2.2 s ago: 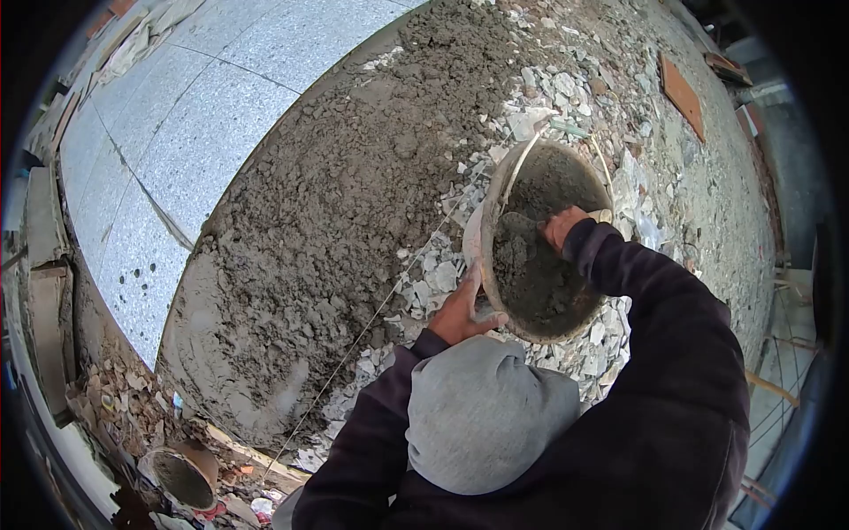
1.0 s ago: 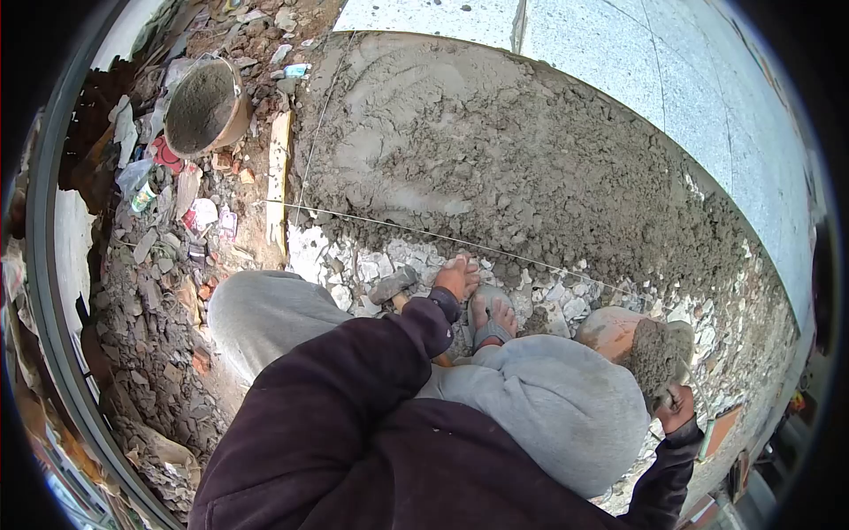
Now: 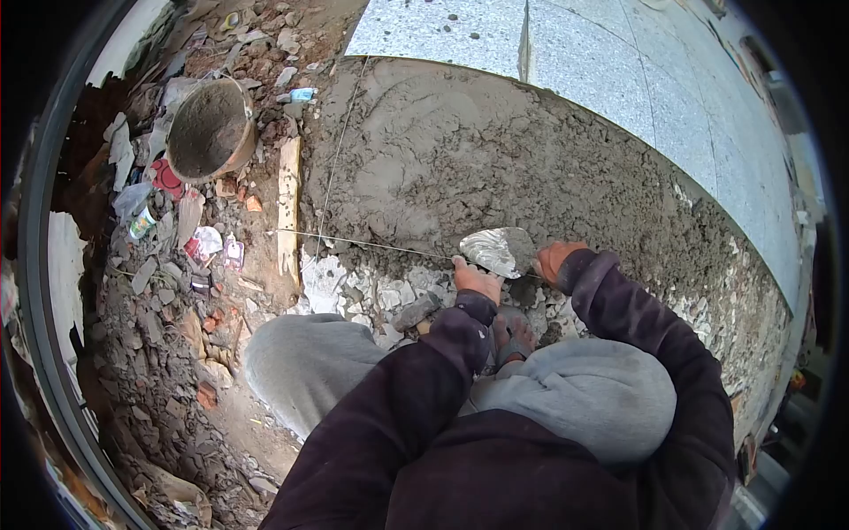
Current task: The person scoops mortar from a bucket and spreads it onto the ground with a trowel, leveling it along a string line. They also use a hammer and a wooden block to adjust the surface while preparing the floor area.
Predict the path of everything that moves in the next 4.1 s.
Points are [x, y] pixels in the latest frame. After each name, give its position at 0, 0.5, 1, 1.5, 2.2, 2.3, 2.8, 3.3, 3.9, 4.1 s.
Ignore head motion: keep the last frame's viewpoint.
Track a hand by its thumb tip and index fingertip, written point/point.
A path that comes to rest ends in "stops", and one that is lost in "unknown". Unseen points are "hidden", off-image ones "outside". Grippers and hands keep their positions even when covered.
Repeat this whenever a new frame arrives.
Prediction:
steel trowel with wooden handle: [511, 254] [501, 240] [506, 125] [491, 239] hidden hidden hidden hidden [639, 391] [648, 395]
left hand: [454, 256]/[475, 258] [455, 257]/[478, 265] [448, 260]/[475, 265] [439, 255]/[463, 263] [491, 264]/[484, 278] [495, 263]/[489, 277] [489, 261]/[499, 275] [483, 271]/[482, 286] [485, 281]/[492, 290] [473, 281]/[476, 283]
right hand: [538, 266]/[546, 261] [539, 254]/[544, 245] [532, 146]/[534, 148] [521, 253]/[533, 251] [478, 307]/[484, 297] [473, 308]/[479, 297] [463, 310]/[470, 296] [576, 327]/[588, 316] [634, 416]/[631, 423] [638, 428]/[633, 435]

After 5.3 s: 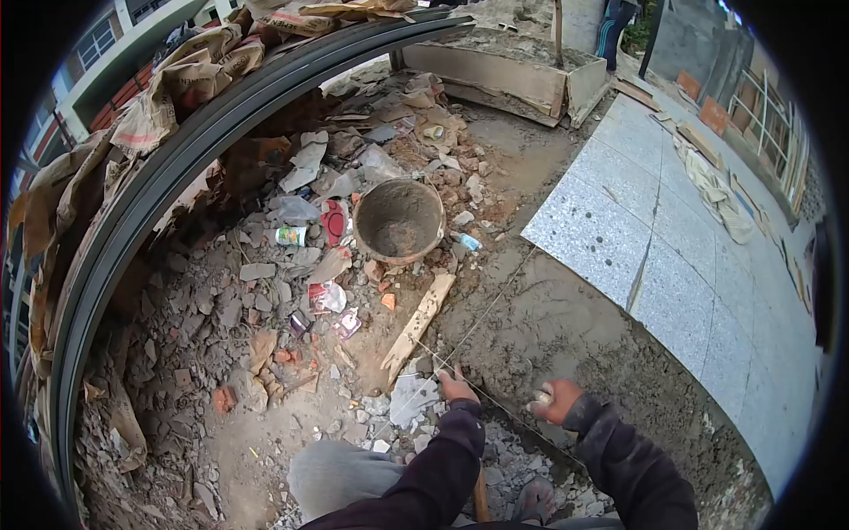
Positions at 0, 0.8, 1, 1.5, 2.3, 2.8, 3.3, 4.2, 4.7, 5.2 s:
steel trowel with wooden handle: [541, 380] [490, 384] [495, 360] [519, 385] [501, 380] [674, 436] outside hidden hidden outside
left hand: [435, 372]/[442, 368] [435, 369]/[444, 359] [438, 369]/[450, 358] [441, 370]/[453, 359] [445, 367]/[455, 359] [430, 376]/[425, 385] [474, 378]/[465, 377] [572, 427]/[571, 413] [516, 435]/[516, 423] [507, 413]/[510, 394]
right hand: [532, 408]/[545, 403] [512, 392]/[507, 398] [520, 382]/[523, 370] [545, 397]/[546, 391] [531, 393]/[533, 384] [689, 467]/[694, 457] outside outside outside outside

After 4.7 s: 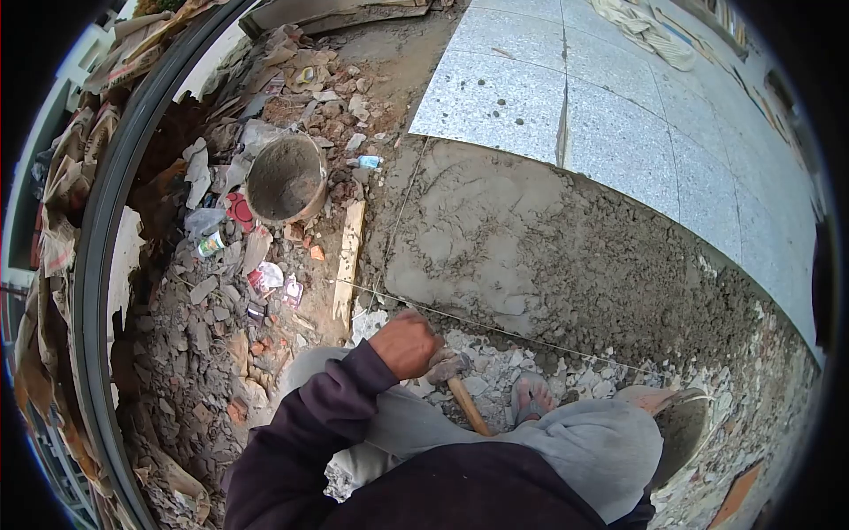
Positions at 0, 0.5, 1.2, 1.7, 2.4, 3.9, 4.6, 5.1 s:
steel trowel with wooden handle: hidden [671, 450] [562, 193] [526, 205] [567, 203] [646, 440] hidden hidden
mortar bucket with white handle: [671, 427] [671, 427] [671, 427] [671, 427] hidden [686, 435] [678, 417] hidden
left hand: [436, 354]/[435, 340] [412, 335]/[412, 313] [310, 371]/[297, 337] [288, 363]/[278, 333] [304, 339]/[299, 308] [638, 430]/[650, 397] [637, 424]/[650, 399] [442, 321]/[452, 322]
right hand: [618, 465]/[619, 466] [659, 480]/[660, 477] [581, 228]/[591, 215] [524, 213]/[521, 226] [567, 210]/[577, 220] [648, 463]/[645, 464] [622, 478]/[631, 472] [663, 438]/[670, 428]

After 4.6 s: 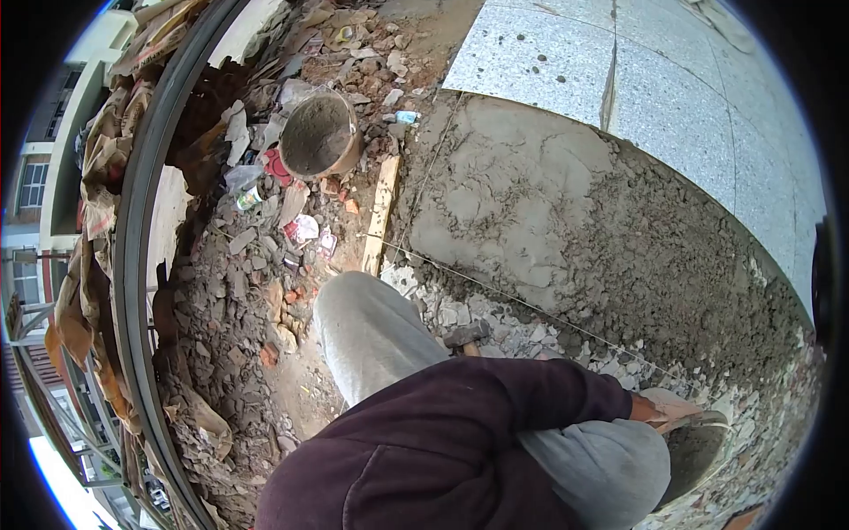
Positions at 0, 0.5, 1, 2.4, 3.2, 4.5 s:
steel trowel with wooden handle: hidden hidden [494, 282] [515, 273] [495, 267] [531, 315]
mortar bucket with white handle: [687, 444] hidden hidden hidden hidden [655, 454]
left hand: [644, 437]/[666, 412] [461, 284]/[472, 286] [393, 273]/[411, 259] [395, 260]/[424, 250] [412, 262]/[437, 259] [429, 286]/[453, 284]
right hand: [620, 489]/[631, 484] [662, 465]/[675, 455] [494, 298]/[496, 295] [557, 278]/[552, 265] [530, 274]/[534, 270] [557, 350]/[568, 337]

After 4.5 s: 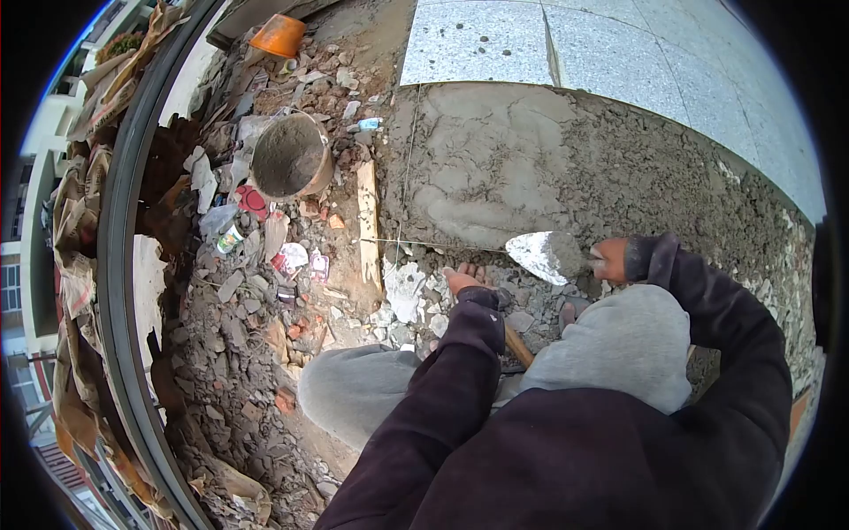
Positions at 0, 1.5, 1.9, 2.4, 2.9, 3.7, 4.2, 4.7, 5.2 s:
steel trowel with wooden handle: [553, 257] [694, 250] [744, 367] [704, 375] [698, 374] [698, 213] [578, 91] [523, 110] [562, 108]
mortar bucket with white handle: [703, 368] [703, 368] [703, 368] [712, 356] [722, 348] [732, 335] stops
left hand: [442, 267]/[463, 262] [491, 267]/[493, 278] [622, 306]/[621, 294] [679, 368]/[683, 330] [670, 345]/[670, 321] [521, 283]/[528, 240] [464, 292]/[467, 262] [474, 303]/[481, 272] [490, 296]/[500, 253]
right hand: [589, 279]/[593, 266] [715, 303]/[718, 292] [745, 397]/[745, 398] [698, 411]/[701, 401] [694, 410]/[698, 405] [702, 223]/[696, 219] [599, 134]/[602, 122] [543, 146]/[541, 141] [566, 122]/[569, 122]

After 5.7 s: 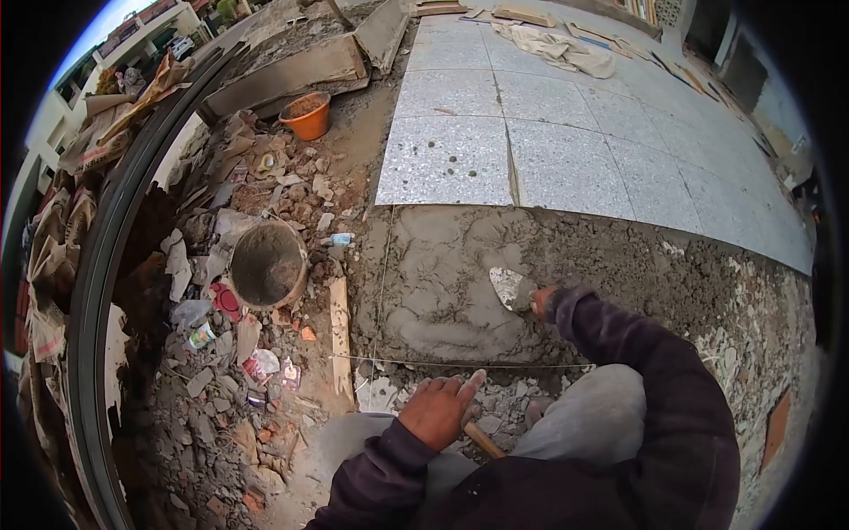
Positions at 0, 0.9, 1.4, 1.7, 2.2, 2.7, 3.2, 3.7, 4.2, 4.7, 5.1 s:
steel trowel with wooden handle: [515, 291] [493, 214] [466, 285] [466, 312] [457, 266] [523, 310] [703, 344] [678, 412] [667, 407] [759, 350] [600, 292]
left hand: [470, 412]/[477, 375] [372, 433]/[367, 404] [381, 439]/[382, 407] [405, 445]/[409, 411] [442, 440]/[448, 407] [444, 438]/[455, 401] [471, 402]/[475, 368] [469, 375]/[467, 351] [480, 377]/[480, 353] [473, 381]/[472, 355] [443, 407]/[443, 376]
right hand: [533, 310]/[535, 301] [510, 241]/[514, 231] [497, 303]/[495, 291] [470, 314]/[468, 327] [478, 282]/[486, 282] [543, 315]/[550, 319] [714, 385]/[721, 377] [667, 431]/[666, 432] [661, 414]/[658, 421] [732, 393]/[736, 384] [591, 344]/[602, 326]

